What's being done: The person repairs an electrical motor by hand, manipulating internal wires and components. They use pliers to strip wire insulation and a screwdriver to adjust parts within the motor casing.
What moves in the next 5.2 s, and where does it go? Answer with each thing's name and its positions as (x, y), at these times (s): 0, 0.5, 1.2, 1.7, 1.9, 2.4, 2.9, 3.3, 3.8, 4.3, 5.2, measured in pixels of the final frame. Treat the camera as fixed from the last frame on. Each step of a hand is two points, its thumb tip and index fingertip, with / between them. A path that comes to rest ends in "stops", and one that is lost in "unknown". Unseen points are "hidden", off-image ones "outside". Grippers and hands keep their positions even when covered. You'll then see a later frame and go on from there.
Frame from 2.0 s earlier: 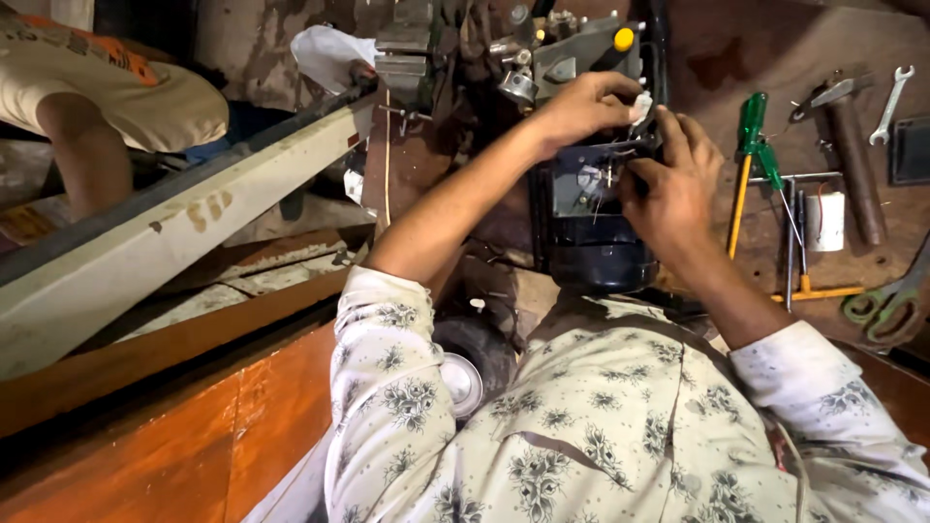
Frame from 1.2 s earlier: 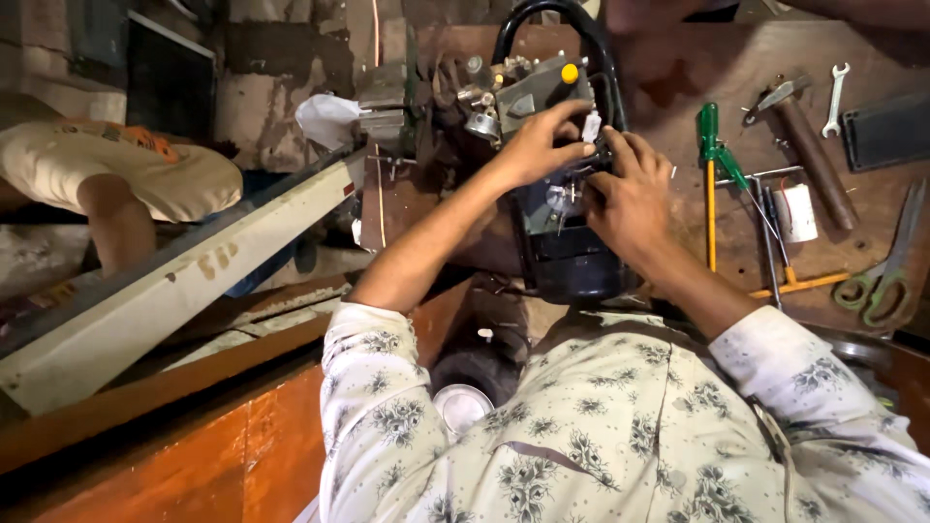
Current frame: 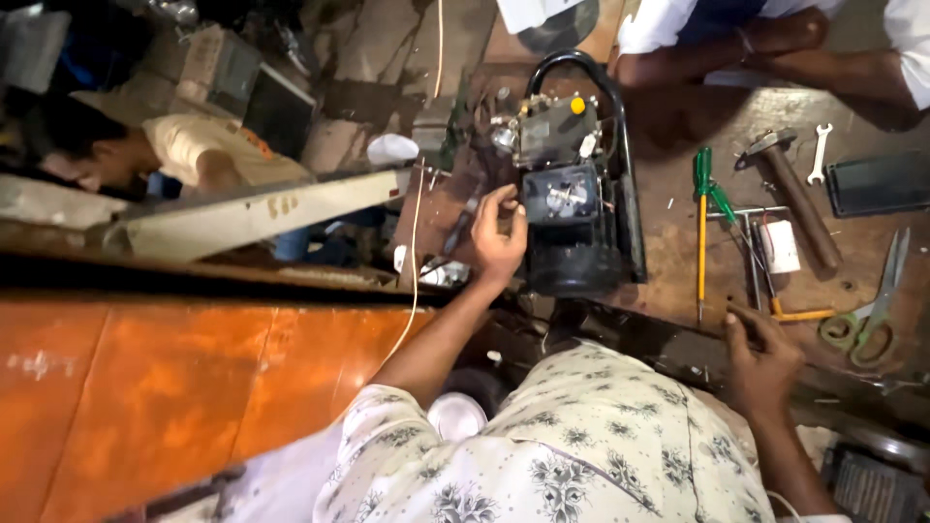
thin blue motor wire: hidden (577, 130) (567, 118) (588, 132) (582, 120) (565, 88) (565, 88) (577, 102) (591, 118) (577, 97) (591, 119)
left hand: (519, 205)/(511, 185) (524, 161)/(535, 119) (558, 108)/(569, 92) (584, 146)/(580, 133) (587, 141)/(583, 131) (556, 128)/(569, 103) (548, 119)/(547, 115) (542, 115)/(542, 115) (548, 144)/(546, 131) (554, 134)/(560, 109) (532, 121)/(556, 85)
right hand: (734, 317)/(737, 307) (657, 196)/(661, 192) (601, 153)/(600, 132) (622, 164)/(613, 145) (634, 149)/(621, 128) (583, 147)/(583, 130) (592, 127)/(591, 105) (580, 152)/(577, 143) (597, 150)/(602, 146) (581, 123)/(582, 112) (601, 143)/(603, 140)

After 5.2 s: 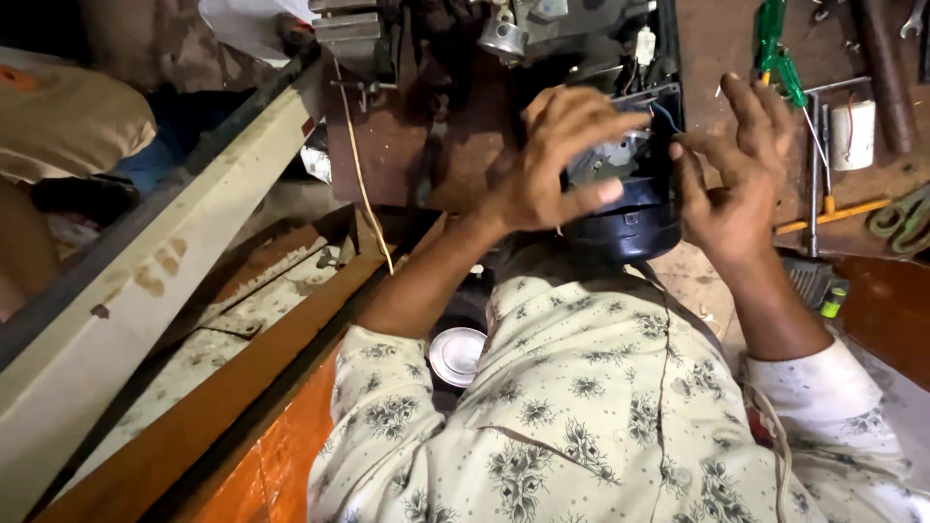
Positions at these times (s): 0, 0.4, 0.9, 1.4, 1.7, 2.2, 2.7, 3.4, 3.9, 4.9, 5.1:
small white wired connector: (644, 46) (644, 46) (644, 46) (644, 46) (644, 46) (644, 46) (644, 46) (644, 46) (644, 46) (684, 48) (690, 40)
thin blue motor wire: (666, 115) (673, 112) (665, 103) (661, 112) (647, 108) (665, 111) (663, 89) (694, 115) stops
left hand: (617, 186)/(642, 105) (652, 148)/(636, 128) (655, 139)/(657, 126) (630, 135)/(624, 129) (632, 138)/(631, 125) (620, 126)/(629, 115) (620, 137)/(632, 123) (640, 143)/(648, 122) (657, 121)/(650, 108) (682, 60)/(689, 12) (692, 60)/outside
right hand: (681, 152)/(683, 145) (695, 137)/(695, 123) (687, 129)/(688, 114) (677, 145)/(694, 116) (674, 144)/(674, 123) (690, 141)/(708, 111) (691, 72)/(701, 63) (676, 138)/(693, 131) (674, 153)/(694, 151) (673, 134)/(675, 132) (671, 136)/(675, 133)

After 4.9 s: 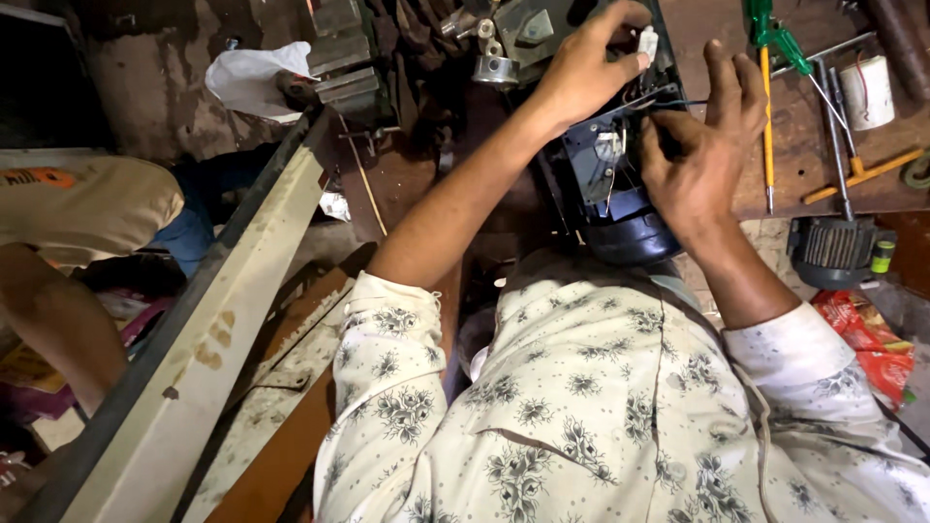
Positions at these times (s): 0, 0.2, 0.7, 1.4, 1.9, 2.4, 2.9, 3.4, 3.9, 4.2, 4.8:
small white wired connector: (647, 46) (649, 39) (650, 48) (664, 46) (662, 56) (640, 41) (641, 33) (623, 35) hidden hidden hidden
left hand: (647, 59)/(644, 13) (655, 58)/(637, 3) (651, 82)/(648, 26) (664, 67)/(663, 30) (642, 81)/(638, 16) (645, 44)/(634, 35) (648, 42)/(645, 36) (636, 43)/(619, 9) (652, 60)/(643, 58) (651, 63)/(644, 58) (643, 88)/(657, 67)
right hand: (650, 132)/(653, 129) (649, 134)/(654, 130) (651, 127)/(655, 126) (656, 132)/(661, 129) (669, 129)/(672, 122) (709, 91)/(713, 76) (654, 72)/(661, 59) (666, 68)/(661, 57) (683, 76)/(678, 53) (672, 134)/(678, 123) (667, 128)/(670, 122)

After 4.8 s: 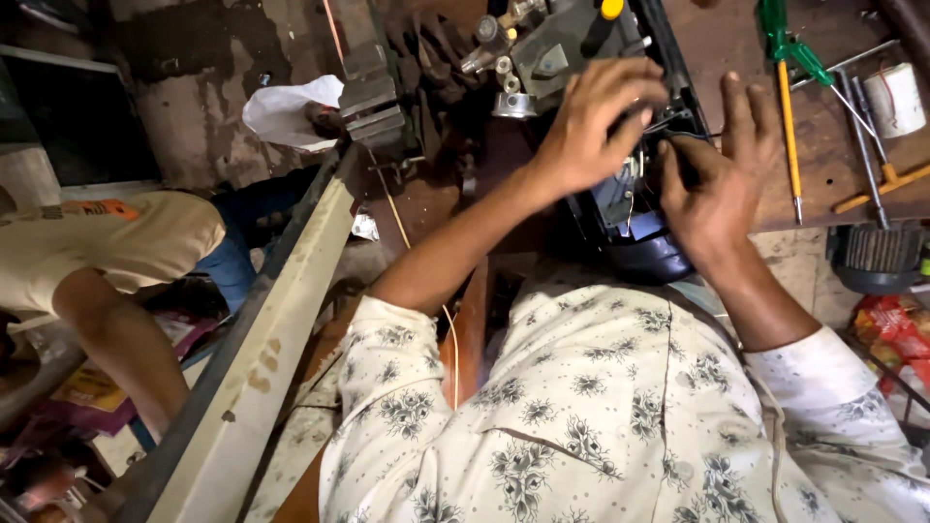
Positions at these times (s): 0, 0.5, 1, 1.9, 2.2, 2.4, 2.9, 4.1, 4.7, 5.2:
left hand: (642, 117)/(655, 98) (621, 199)/(636, 184) (610, 190)/(617, 174) (605, 147)/(608, 137) (598, 176)/(601, 166) (604, 201)/(604, 189) (611, 154)/(611, 140) (652, 140)/(654, 133) (637, 157)/(640, 145) (645, 159)/(654, 134)
right hand: (669, 153)/(673, 147) (666, 157)/(670, 139) (666, 154)/(672, 146) (655, 183)/(646, 159) (648, 178)/(646, 169) (664, 166)/(670, 160) (618, 216)/(620, 200) (684, 165)/(686, 164) (687, 172)/(700, 153) (665, 157)/(666, 148)

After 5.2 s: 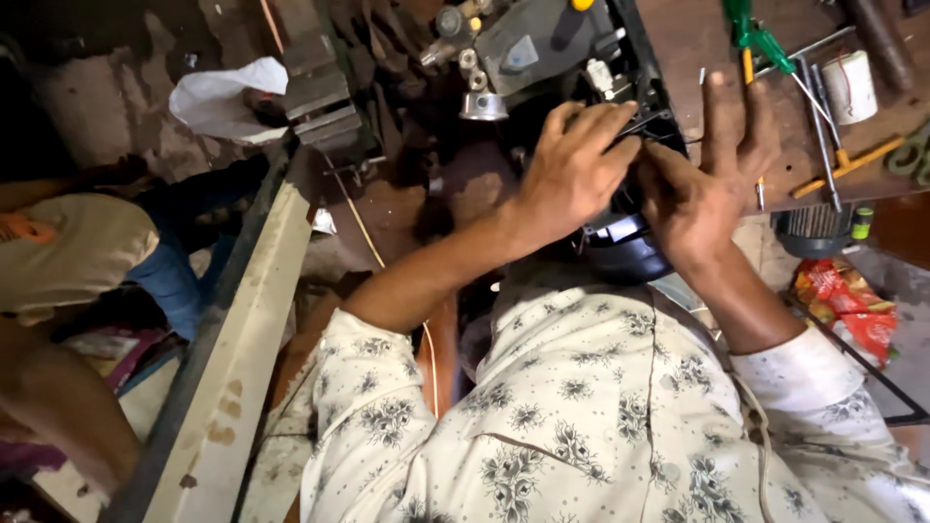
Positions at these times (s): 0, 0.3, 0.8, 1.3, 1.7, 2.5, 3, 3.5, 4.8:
white cylindrical capacitor with leads: (850, 87) (850, 87) (850, 87) (850, 87) (850, 87) (792, 126) (662, 254) (639, 212) (514, 193)
thin blue motor wire: (655, 137) (658, 136) (648, 130) (664, 143) (678, 153) (678, 153) hidden hidden hidden
left hand: (623, 162)/(632, 136) (620, 162)/(621, 146) (624, 162)/(631, 144) (625, 165)/(638, 141) (631, 158)/(650, 148) (847, 286)/(889, 201) (786, 272)/(781, 259) (738, 254)/(734, 254) (578, 147)/(571, 141)
right hand: (643, 159)/(643, 149) (650, 174)/(645, 160) (659, 170)/(649, 150) (668, 163)/(649, 128) (867, 116)/(882, 97) (926, 295)/(924, 235) outside (769, 240)/(756, 235) (626, 176)/(616, 149)

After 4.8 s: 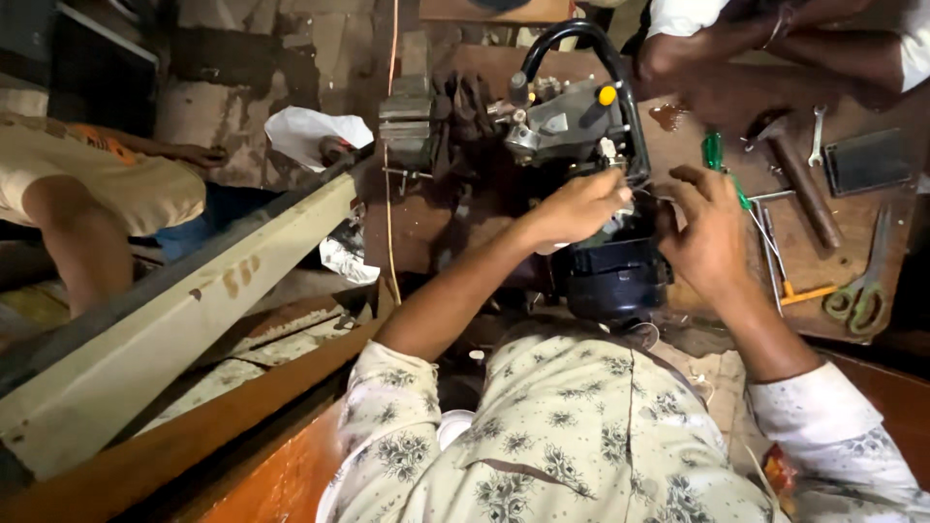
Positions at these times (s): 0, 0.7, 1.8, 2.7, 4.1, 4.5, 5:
white cylindrical capacitor with leads: (549, 247) hidden hidden hidden (638, 324) (610, 340) (642, 367)
left hand: (627, 189)/(618, 189) (596, 188)/(597, 197) (591, 169)/(596, 177) (608, 132)/(612, 128) (714, 322)/(703, 322) (692, 324)/(684, 311) (688, 356)/(694, 367)
right hand: (664, 213)/(661, 187) (630, 195)/(634, 182) (627, 191)/(636, 181) (626, 178)/(632, 167) (751, 214)/(740, 222) (708, 302)/(697, 303) (734, 394)/(738, 385)

